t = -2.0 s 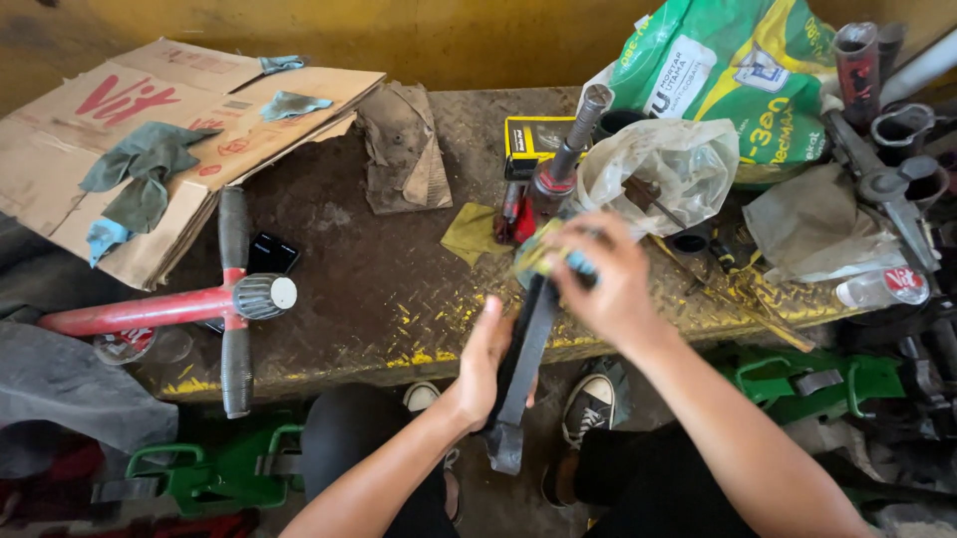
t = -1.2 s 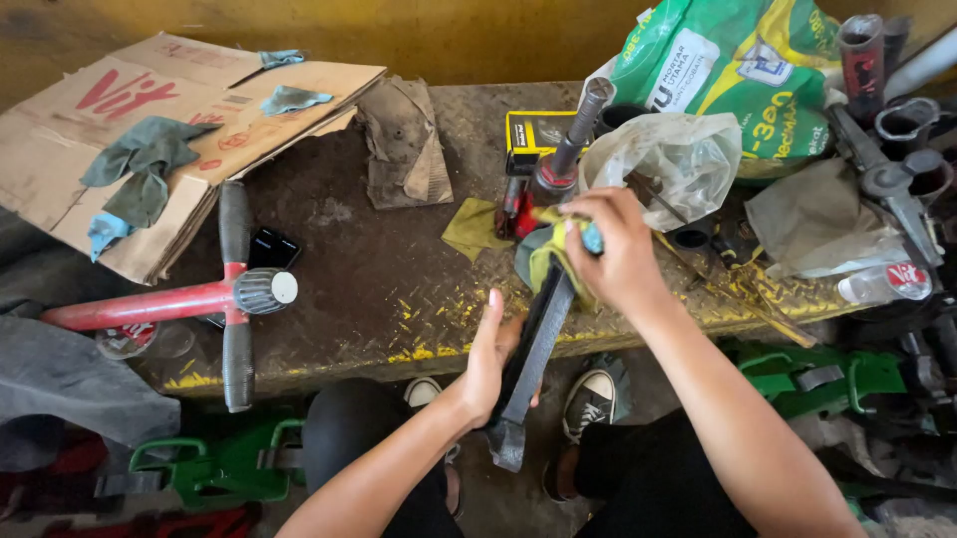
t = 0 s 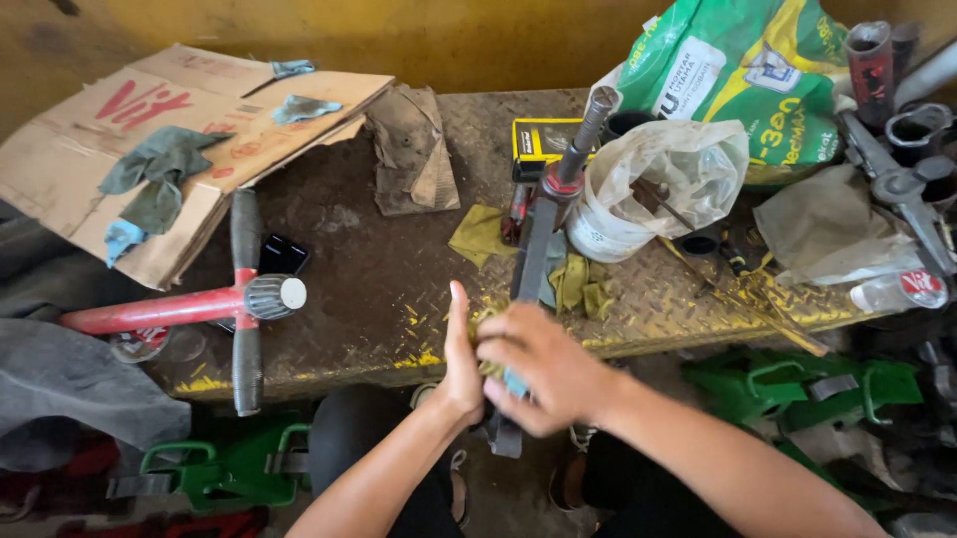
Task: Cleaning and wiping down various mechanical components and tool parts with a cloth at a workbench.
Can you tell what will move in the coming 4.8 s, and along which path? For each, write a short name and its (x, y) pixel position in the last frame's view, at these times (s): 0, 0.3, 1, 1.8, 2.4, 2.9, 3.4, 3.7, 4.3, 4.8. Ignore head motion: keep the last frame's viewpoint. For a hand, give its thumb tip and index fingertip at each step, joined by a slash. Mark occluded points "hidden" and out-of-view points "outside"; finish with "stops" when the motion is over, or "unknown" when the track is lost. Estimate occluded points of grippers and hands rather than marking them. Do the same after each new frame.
dark toothed metal rack bar: (525, 299) (525, 334) (536, 342) (534, 342) (539, 343) (514, 330) (510, 324) (525, 333) (515, 336) (512, 301)
yellow and blue rag bundle: (496, 356) (506, 313) (582, 237) (553, 264) (596, 248) (535, 285) (575, 267) (576, 328) (521, 265) (491, 364)
left hand: (451, 289)/(533, 308) (447, 290)/(530, 329) (482, 304)/(558, 335) (505, 310)/(541, 363) (500, 304)/(571, 343) (473, 290)/(530, 331) (474, 288)/(541, 326) (489, 290)/(547, 323) (466, 288)/(534, 337) (435, 283)/(521, 313)
right hand: (502, 365)/(495, 348) (507, 328)/(507, 316) (598, 206)/(597, 213) (619, 226)/(544, 239) (638, 206)/(588, 208) (561, 261)/(529, 266) (585, 232)/(563, 243) (618, 313)/(607, 274) (518, 290)/(512, 268) (492, 392)/(487, 365)

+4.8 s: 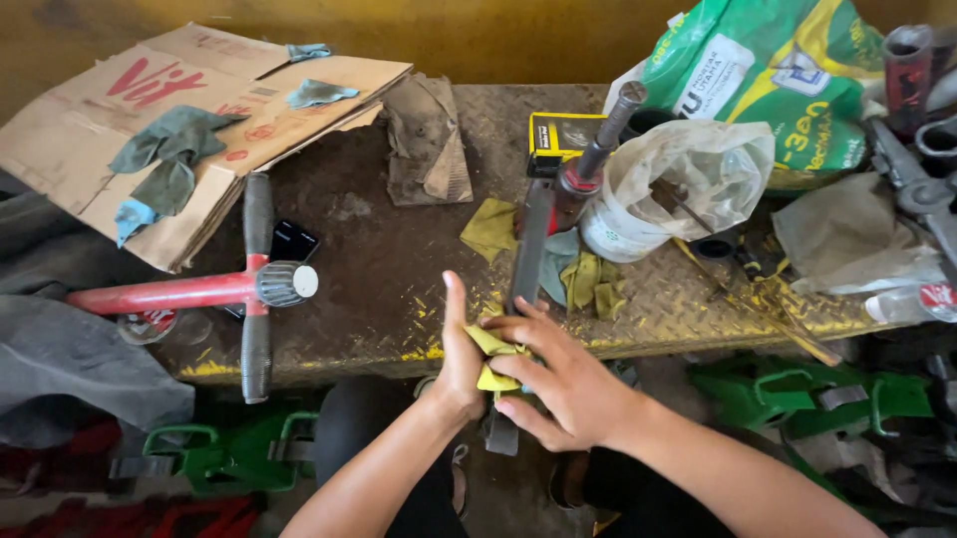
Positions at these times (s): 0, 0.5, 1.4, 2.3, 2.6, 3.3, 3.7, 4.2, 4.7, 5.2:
dark toothed metal rack bar: (522, 296) (545, 345) (557, 345) (546, 347) (532, 347) (534, 354) (550, 350) (550, 349) (543, 351) (531, 339)
yellow and blue rag bundle: (499, 359) (609, 214) (627, 210) (614, 219) (604, 245) (577, 284) (629, 226) (632, 222) (620, 232) (558, 266)
left hand: (445, 276)/(530, 308) (500, 299)/(563, 328) (522, 318)/(552, 374) (497, 304)/(563, 337) (451, 280)/(581, 352) (454, 289)/(572, 345) (494, 299)/(583, 353) (509, 303)/(584, 353) (531, 311)/(568, 358) (505, 300)/(532, 359)
right hand: (500, 388)/(496, 360) (600, 215)/(606, 205) (616, 226)/(625, 213) (620, 215)/(611, 207) (584, 262)/(592, 241) (559, 316)/(570, 301) (613, 234)/(625, 227) (653, 200)/(627, 214) (599, 244)/(609, 232) (537, 299)/(540, 280)

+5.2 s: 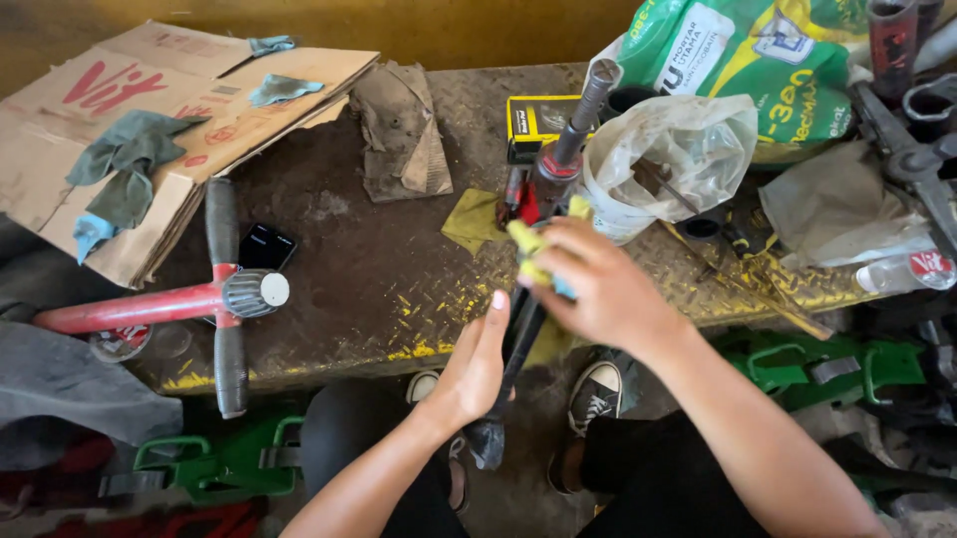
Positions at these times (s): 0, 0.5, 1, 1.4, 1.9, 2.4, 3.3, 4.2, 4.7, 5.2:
dark toothed metal rack bar: (520, 332) (527, 325) (520, 310) (517, 309) (521, 326) (516, 348) (536, 323) (532, 334) (531, 315) (537, 350)
yellow and blue rag bundle: (544, 257) (601, 233) (576, 256) (569, 274) (610, 229) (518, 273) (568, 234) (597, 216) (524, 338) (594, 244)
left hand: (491, 293)/(523, 353) (506, 296)/(532, 334) (495, 286)/(524, 322) (490, 284)/(521, 323) (500, 289)/(525, 329) (501, 296)/(524, 330) (512, 306)/(522, 346) (455, 288)/(585, 345) (442, 292)/(532, 348) (453, 300)/(566, 388)
right hand: (524, 291)/(526, 272) (589, 216)/(593, 220) (560, 252)/(569, 237) (578, 307)/(570, 245) (610, 249)/(603, 208) (513, 304)/(508, 285) (557, 236)/(556, 240) (623, 207)/(606, 207) (510, 403)/(503, 385) (581, 247)/(585, 243)

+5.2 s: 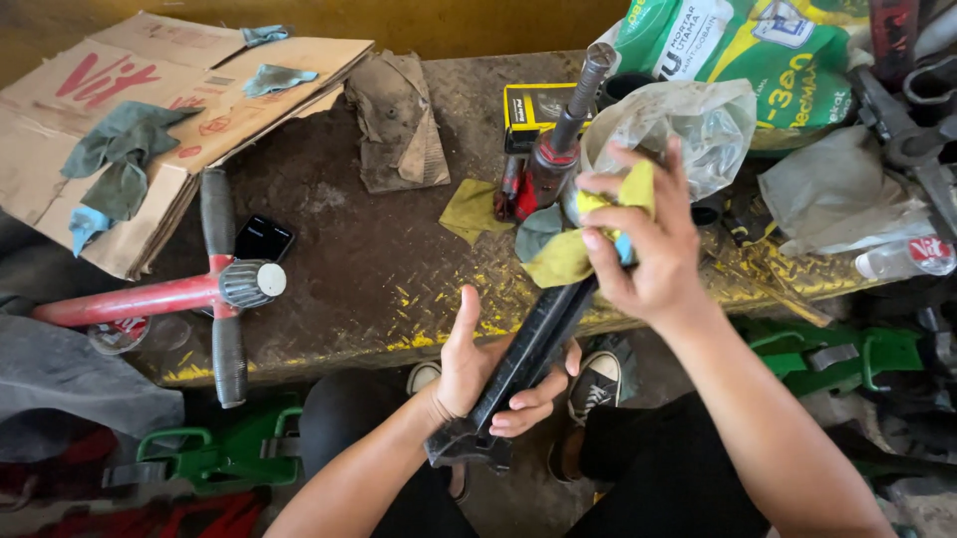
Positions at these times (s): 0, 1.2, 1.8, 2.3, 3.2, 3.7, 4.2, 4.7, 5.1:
dark toothed metal rack bar: (541, 336) (528, 295) (529, 341) (523, 319) (652, 338) (505, 398) (466, 378) (494, 365) (498, 363)
yellow and blue rag bundle: (598, 227) (509, 339) (583, 217) (558, 214) (644, 281) (529, 404) (534, 304) (577, 368) (472, 383)
left hand: (455, 287)/(571, 375) (433, 281)/(529, 340) (506, 291)/(566, 346) (527, 301)/(532, 318) (550, 352)/(536, 302) (487, 281)/(540, 301) (419, 265)/(486, 280) (433, 267)/(473, 265) (454, 265)/(487, 284)
right hand: (585, 231)/(589, 227) (498, 381)/(474, 368) (594, 200)/(587, 194) (565, 204)/(554, 214) (604, 358)/(630, 301) (529, 419)/(500, 409) (509, 330)/(513, 319) (536, 347)/(518, 330) (487, 409)/(457, 362)

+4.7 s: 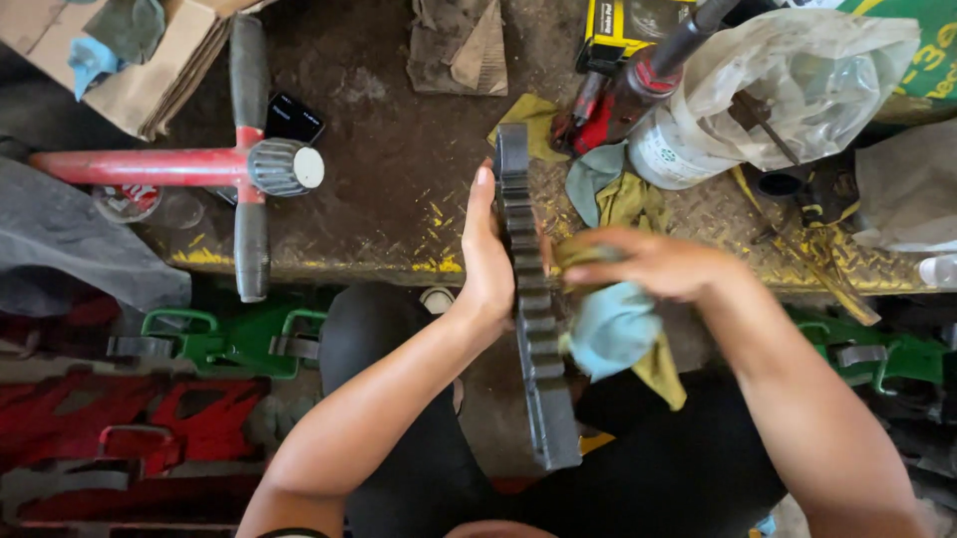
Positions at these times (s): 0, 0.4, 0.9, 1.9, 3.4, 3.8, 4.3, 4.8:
dark toothed metal rack bar: (531, 299) (531, 298) (511, 300) (550, 310) (546, 348) (545, 349) (538, 356) (544, 336)
yellow and blue rag bundle: (616, 317) (521, 314) (564, 250) (577, 233) (618, 172) (599, 193) (621, 224) (632, 177)
left hand: (482, 177)/(525, 184) (501, 181)/(534, 209) (483, 168)/(531, 191) (511, 211)/(525, 153) (586, 237)/(595, 256) (625, 293)/(623, 238) (618, 316)/(616, 245) (617, 280)/(610, 214)
right hand: (576, 287)/(556, 266) (532, 345)/(510, 288) (575, 291)/(544, 261) (558, 258)/(577, 221) (651, 150)/(608, 166) (671, 194)/(624, 184) (696, 233)/(613, 206) (661, 181)/(626, 190)

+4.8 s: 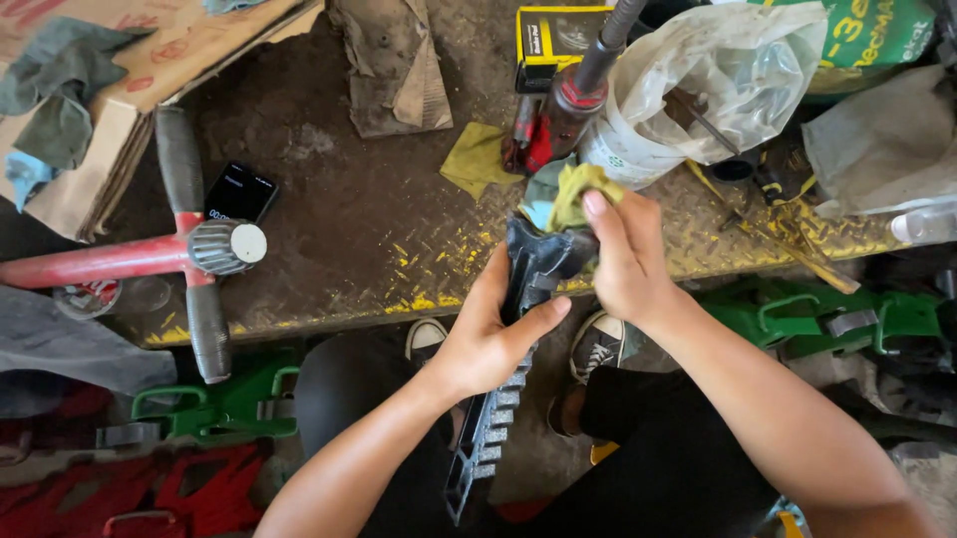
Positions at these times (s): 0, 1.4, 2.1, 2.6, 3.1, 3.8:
dark toothed metal rack bar: (504, 366) (504, 383) (602, 316) (578, 286) (472, 162) (440, 189)
yellow and blue rag bundle: (568, 197) (556, 199) (662, 158) (619, 175) (506, 175) (531, 186)
left hand: (567, 302)/(554, 235) (552, 296)/(548, 246) (540, 126)/(638, 151) (554, 152)/(624, 168) (406, 161)/(479, 133) (359, 215)/(436, 153)
right hand: (595, 199)/(566, 209) (582, 181)/(569, 199) (671, 117)/(638, 127) (615, 192)/(634, 158) (523, 236)/(494, 181) (521, 197)/(537, 166)

